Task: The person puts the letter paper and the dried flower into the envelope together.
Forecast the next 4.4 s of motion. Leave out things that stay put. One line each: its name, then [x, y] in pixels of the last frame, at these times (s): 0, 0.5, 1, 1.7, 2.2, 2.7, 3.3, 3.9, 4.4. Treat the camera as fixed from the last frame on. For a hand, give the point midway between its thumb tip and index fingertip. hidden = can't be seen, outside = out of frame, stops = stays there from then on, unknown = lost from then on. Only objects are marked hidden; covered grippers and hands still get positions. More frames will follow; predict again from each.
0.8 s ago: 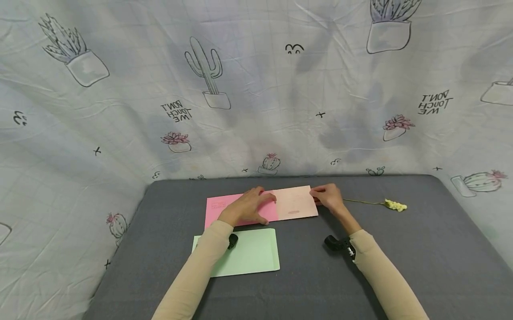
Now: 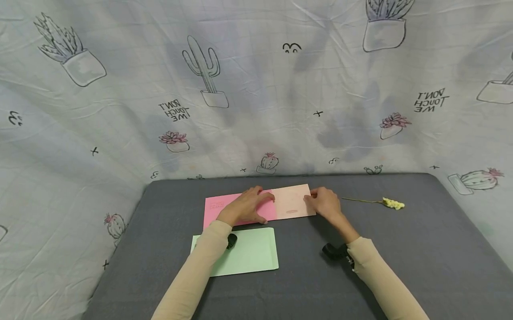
peach letter paper: [292, 202] [290, 203] [289, 197] [289, 198] [288, 201] [287, 192] [285, 191] [283, 192] [282, 198]
pink envelope: [239, 209] [238, 209] [242, 206] [241, 207] [242, 210] [247, 203] [247, 201] [247, 201] [245, 205]
left hand: [268, 213] [268, 213] [271, 208] [270, 209] [272, 212] [275, 203] [276, 200] [276, 200] [273, 205]
right hand: [305, 196] [301, 199] [298, 194] [299, 192] [297, 195] [292, 186] [288, 185] [285, 185] [281, 191]

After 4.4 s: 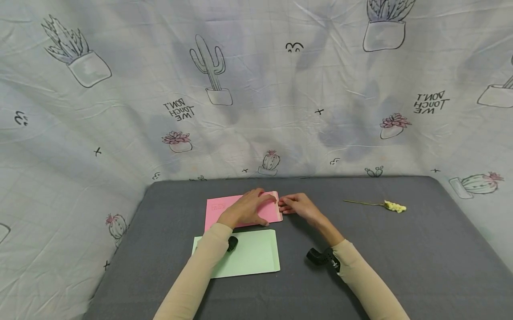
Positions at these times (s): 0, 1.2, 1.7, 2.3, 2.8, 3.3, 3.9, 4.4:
yellow dried flower: [390, 205] [390, 205] [390, 205] [390, 205] [382, 200] [380, 196] [371, 198] [352, 215]
pink envelope: [241, 211] [241, 210] [242, 211] [243, 211] [241, 197] [241, 195] [241, 196] [235, 202]
left hand: [270, 214] [269, 212] [269, 214] [269, 214] [266, 201] [266, 199] [266, 201] [260, 209]
right hand: [279, 201] [276, 200] [319, 192] [386, 198] [390, 203] [384, 199] [375, 201] [356, 217]

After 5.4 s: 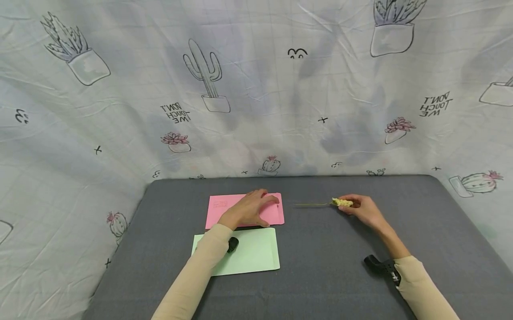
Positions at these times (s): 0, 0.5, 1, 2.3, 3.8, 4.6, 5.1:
yellow dried flower: [337, 203] [326, 200] [319, 201] [302, 201] [288, 202] stops
right hand: [338, 205] [326, 203] [319, 202] [302, 204] [288, 205] [294, 200] [292, 201]

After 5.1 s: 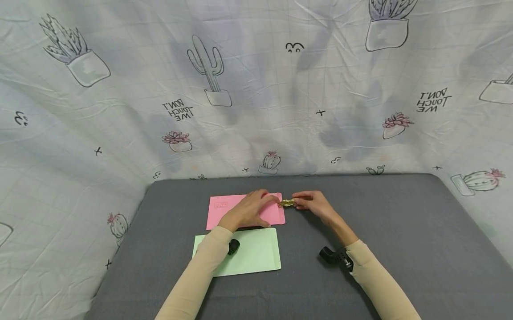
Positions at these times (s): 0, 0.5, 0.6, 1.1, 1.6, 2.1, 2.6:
right hand: [292, 199] [290, 200] [290, 200] [290, 200] [288, 203] [281, 205] [278, 203]

